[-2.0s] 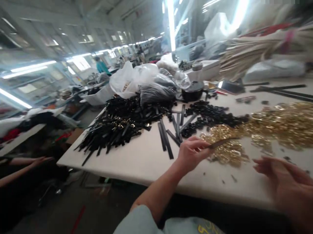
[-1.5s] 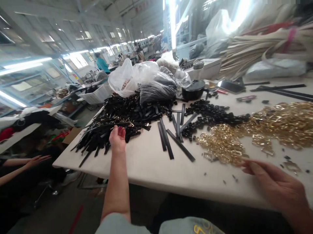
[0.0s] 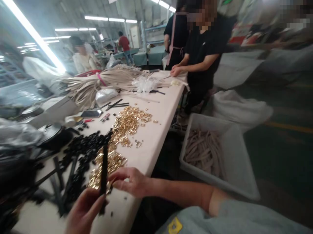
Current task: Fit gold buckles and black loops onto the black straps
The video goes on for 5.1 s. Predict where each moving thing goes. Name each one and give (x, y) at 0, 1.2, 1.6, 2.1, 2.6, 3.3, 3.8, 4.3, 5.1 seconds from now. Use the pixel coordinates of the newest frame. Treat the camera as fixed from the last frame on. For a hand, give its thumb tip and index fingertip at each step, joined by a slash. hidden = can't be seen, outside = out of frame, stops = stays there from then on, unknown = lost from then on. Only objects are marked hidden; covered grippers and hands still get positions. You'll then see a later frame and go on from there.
flat black strap: (104, 177) (116, 187) (112, 188) (113, 187) (120, 176) (120, 183) (120, 182) (129, 172) (125, 174)
small black loop: hidden (101, 194) (99, 195) (103, 192) (110, 179) (107, 187) (109, 186) hidden hidden
small black loop: hidden hidden hidden hidden hidden hidden hidden (75, 195) (95, 188)
left hand: (120, 175)/(117, 178) (98, 186)/(97, 177) (97, 187)/(98, 177) (100, 189)/(103, 181) (107, 204)/(110, 202) (101, 188)/(108, 190) (104, 188)/(112, 188) (71, 199)/(74, 193) (96, 188)/(97, 187)
right hand: (111, 188)/(106, 183) (107, 194)/(103, 191) (104, 198)/(100, 189) (108, 190)/(108, 190) (115, 178)/(117, 178) (113, 188)/(108, 184) (113, 185)/(112, 187) (122, 175)/(124, 177) (107, 180)/(109, 181)

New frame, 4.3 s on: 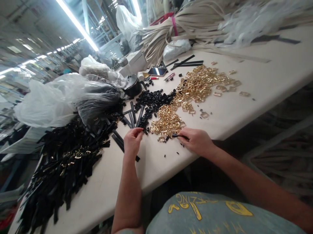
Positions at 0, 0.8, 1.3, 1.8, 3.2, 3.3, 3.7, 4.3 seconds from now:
flat black strap: (186, 137) (186, 137) (187, 138) (190, 141) (178, 136) (178, 135) (170, 145) (182, 153)
small black loop: (143, 131) (158, 134) (163, 137) hidden hidden hidden hidden hidden
left hand: (141, 132)/(143, 129) (160, 134)/(159, 134) (162, 137)/(163, 135) (173, 142)/(170, 141) (161, 141)/(162, 138) (162, 140)/(162, 138) (161, 134)/(158, 132) (159, 136)/(160, 130)
right hand: (179, 137)/(179, 138) (169, 133)/(169, 135) (168, 137)/(171, 139) (171, 139)/(166, 130) (176, 136)/(175, 139) (176, 136)/(175, 136) (167, 143)/(170, 147) (168, 134)/(168, 140)

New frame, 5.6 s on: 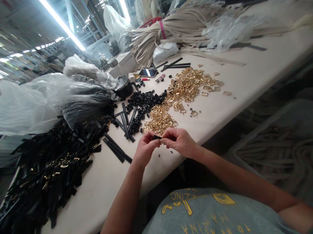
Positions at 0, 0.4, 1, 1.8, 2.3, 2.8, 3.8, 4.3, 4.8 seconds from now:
flat black strap: (164, 138) (164, 138) (161, 140) (160, 143) (159, 140) (165, 147) (158, 125) (157, 114) (148, 135)
gold metal buckle: (157, 138) (156, 138) (162, 140) (162, 145) (162, 140) (165, 143) (160, 134) (162, 130) (162, 142)
left hand: (160, 141)/(156, 139) (155, 137)/(151, 137) (162, 142)/(158, 142) unknown
right hand: (160, 140)/(163, 142) (164, 142)/(163, 144) (165, 143)/(165, 147) (164, 148)/(164, 149) (163, 142)/(163, 141) (168, 146)/(166, 144) (159, 137)/(156, 135) (160, 130)/(159, 132) (161, 145)/(155, 144)

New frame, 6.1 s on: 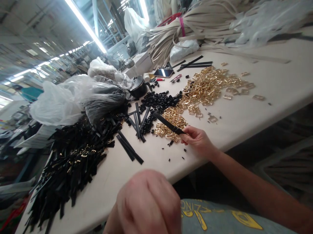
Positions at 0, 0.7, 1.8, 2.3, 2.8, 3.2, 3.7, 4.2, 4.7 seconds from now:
flat black strap: (170, 125) (169, 127) hidden (170, 139) (170, 136) (170, 135) (172, 141) (166, 135) (169, 132)
small black loop: hidden (152, 131) hidden hidden (174, 140) (173, 141) (172, 141) stops
left hand: (149, 169)/(154, 172) (151, 134)/(153, 131) unknown

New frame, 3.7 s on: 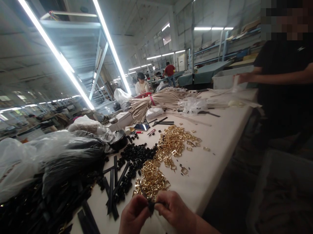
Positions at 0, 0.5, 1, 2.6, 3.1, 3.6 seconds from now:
flat black strap: (151, 206) (144, 198) (147, 192) (149, 191) (150, 193) (148, 190)
left hand: (151, 207)/(149, 206) (152, 206)/(151, 204) (150, 204)/(148, 206) (149, 204)/(151, 205) (150, 205)/(149, 204) (151, 202)/(150, 200)
right hand: (157, 207)/(159, 211) (156, 206)/(158, 211) (152, 210)/(150, 208) (155, 208)/(155, 211) (155, 207)/(155, 208) (156, 205)/(153, 206)

